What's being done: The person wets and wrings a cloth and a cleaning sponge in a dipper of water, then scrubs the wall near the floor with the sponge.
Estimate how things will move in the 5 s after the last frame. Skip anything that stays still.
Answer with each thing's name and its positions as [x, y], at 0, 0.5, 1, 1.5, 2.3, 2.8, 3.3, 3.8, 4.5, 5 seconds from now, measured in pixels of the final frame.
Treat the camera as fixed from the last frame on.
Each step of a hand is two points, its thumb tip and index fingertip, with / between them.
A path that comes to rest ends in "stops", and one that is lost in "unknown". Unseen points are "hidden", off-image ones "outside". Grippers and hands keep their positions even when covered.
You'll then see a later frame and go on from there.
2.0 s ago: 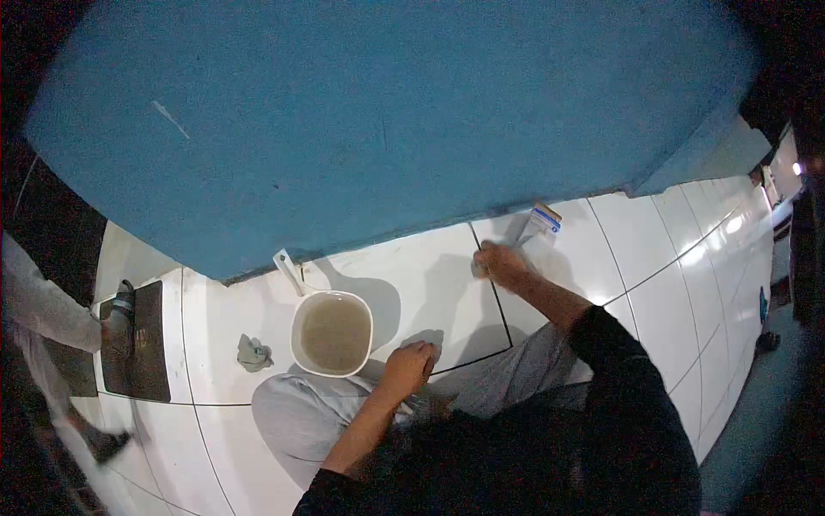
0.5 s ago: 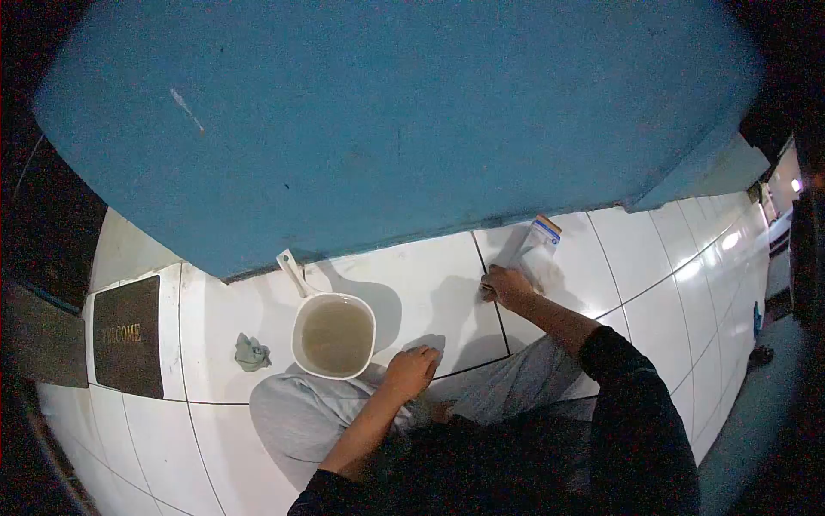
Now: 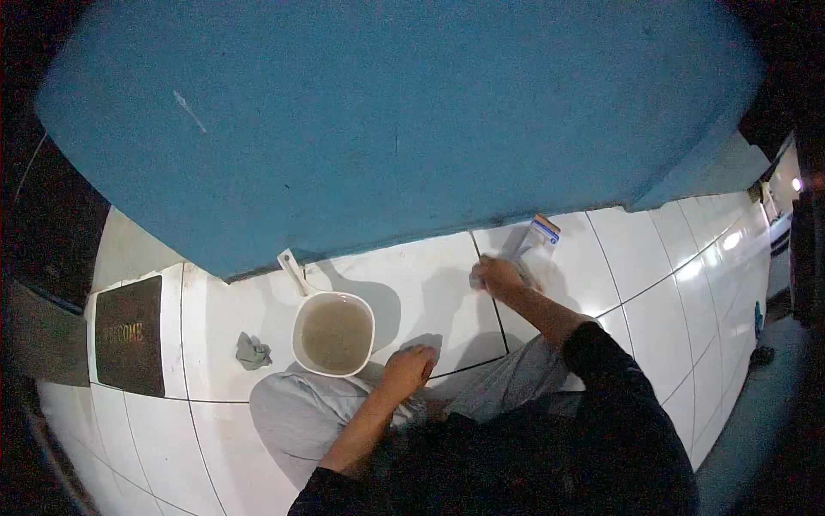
small grey-green cleaning sponge: [477, 280] [468, 259] [464, 271] [462, 273] [468, 284] [471, 272] [471, 273] [464, 283] [461, 279] [462, 273]
right hand: [478, 283]/[479, 275] [468, 264]/[470, 259] [464, 273]/[466, 266] [461, 277]/[462, 271] [467, 293]/[470, 278] [471, 283]/[474, 269] [470, 279]/[477, 268] [462, 291]/[469, 278] [463, 289]/[467, 274] [460, 283]/[464, 268]

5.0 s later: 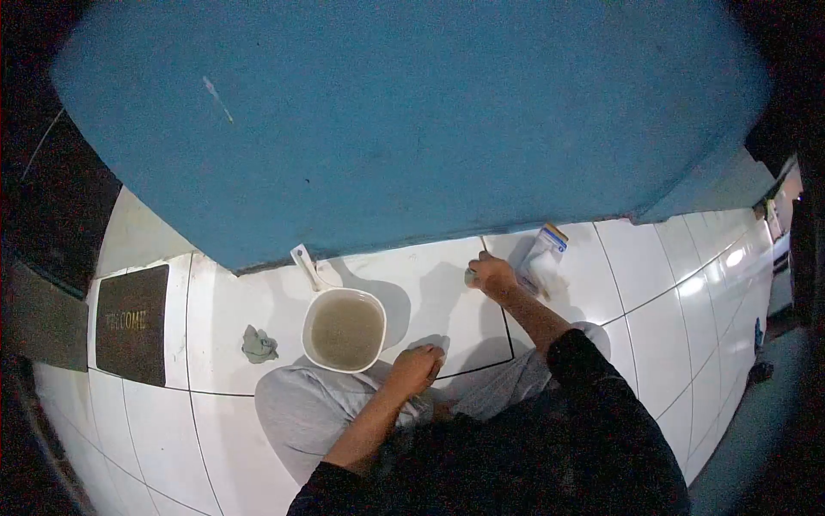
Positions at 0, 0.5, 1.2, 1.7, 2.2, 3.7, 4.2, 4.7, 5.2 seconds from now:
small grey-green cleaning sponge: [472, 276] [455, 304] [441, 308] [426, 276] [422, 271] stops
right hand: [470, 286]/[474, 272] [455, 309]/[455, 302] [445, 317]/[446, 304] [427, 285]/[427, 275] [427, 275]/[424, 267] stops

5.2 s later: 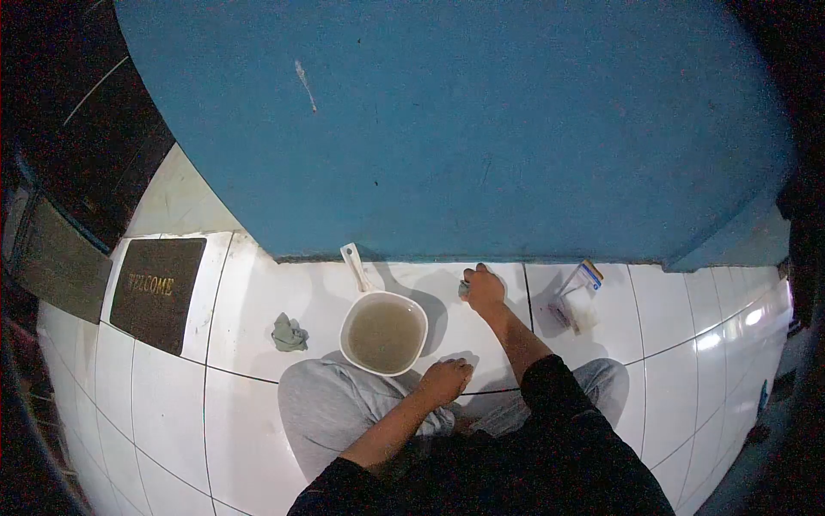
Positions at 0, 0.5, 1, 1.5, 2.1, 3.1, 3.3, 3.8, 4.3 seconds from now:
small grey-green cleaning sponge: [465, 288] [465, 291] [480, 333] [478, 330] [452, 268] [445, 273] [448, 276] [470, 319] [469, 274]
right hand: [464, 295]/[470, 280] [466, 297]/[465, 280] [471, 347]/[471, 323] [475, 336]/[476, 322] [453, 271]/[451, 265] [447, 277]/[446, 273] [451, 278]/[448, 271] [476, 328]/[472, 317] [468, 280]/[469, 271]

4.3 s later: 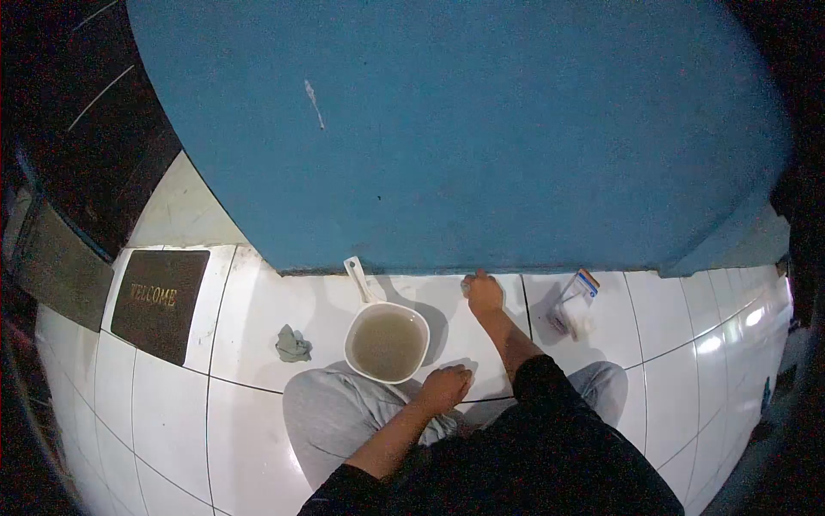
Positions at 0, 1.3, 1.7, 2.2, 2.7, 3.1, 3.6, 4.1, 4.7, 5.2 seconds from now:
small grey-green cleaning sponge: [468, 285] [479, 327] [469, 296] stops
right hand: [468, 291]/[468, 282] [480, 335]/[480, 324] [470, 303]/[472, 293] stops

